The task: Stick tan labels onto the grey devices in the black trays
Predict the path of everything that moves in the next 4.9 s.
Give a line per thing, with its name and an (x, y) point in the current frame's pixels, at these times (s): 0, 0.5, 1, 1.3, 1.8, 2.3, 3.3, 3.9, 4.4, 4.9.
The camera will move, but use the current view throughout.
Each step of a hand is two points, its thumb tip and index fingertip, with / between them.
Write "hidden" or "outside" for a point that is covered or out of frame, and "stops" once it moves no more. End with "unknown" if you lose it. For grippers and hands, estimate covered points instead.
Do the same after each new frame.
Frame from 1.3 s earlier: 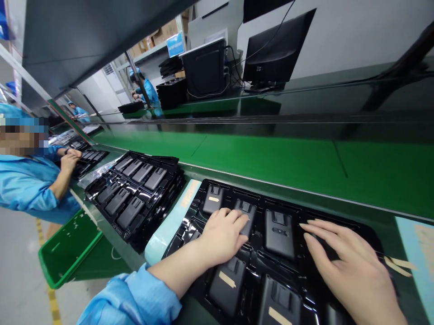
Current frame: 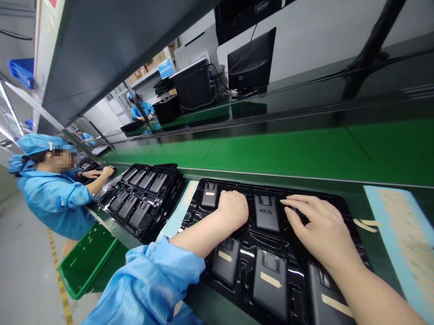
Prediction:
tan label strip: (237, 203) (237, 203) (238, 204) (238, 204) hidden hidden hidden hidden (232, 199) (228, 201)
left hand: (240, 204)/(236, 201) (231, 206)/(236, 206) (225, 207)/(238, 206) (225, 208)/(238, 205) (240, 204)/(237, 203) (237, 203)/(236, 203) (239, 204)/(236, 203) (231, 201)/(232, 204) (227, 200)/(226, 203) (224, 199)/(224, 202)

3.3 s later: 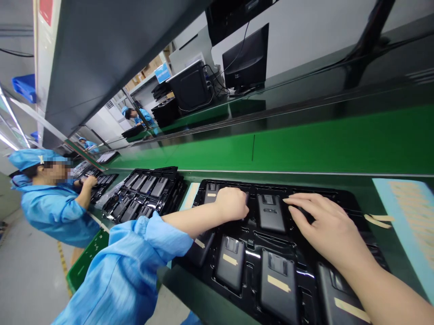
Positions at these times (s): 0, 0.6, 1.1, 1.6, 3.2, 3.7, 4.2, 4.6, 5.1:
tan label strip: hidden hidden (234, 200) (230, 202) hidden hidden (211, 216) (209, 238) (322, 221)
left hand: (242, 205)/(239, 203) (234, 201)/(234, 205) (229, 201)/(228, 204) (226, 200)/(226, 203) unknown

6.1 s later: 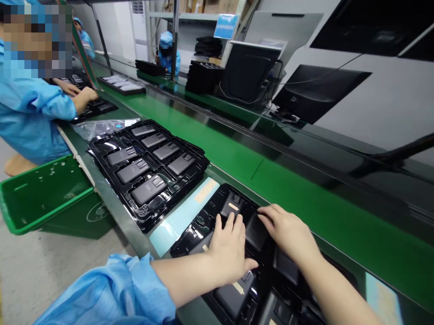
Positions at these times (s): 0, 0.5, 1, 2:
right hand: (262, 212)/(258, 213) (245, 208)/(237, 211) (242, 210)/(234, 212) (235, 206)/(233, 211)

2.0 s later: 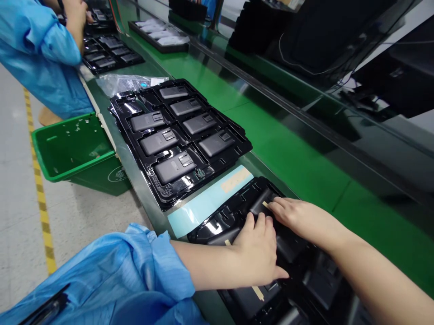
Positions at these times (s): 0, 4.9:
tan label strip: (266, 205) (272, 197)
left hand: (288, 271)/(273, 228) (268, 192)/(271, 196)

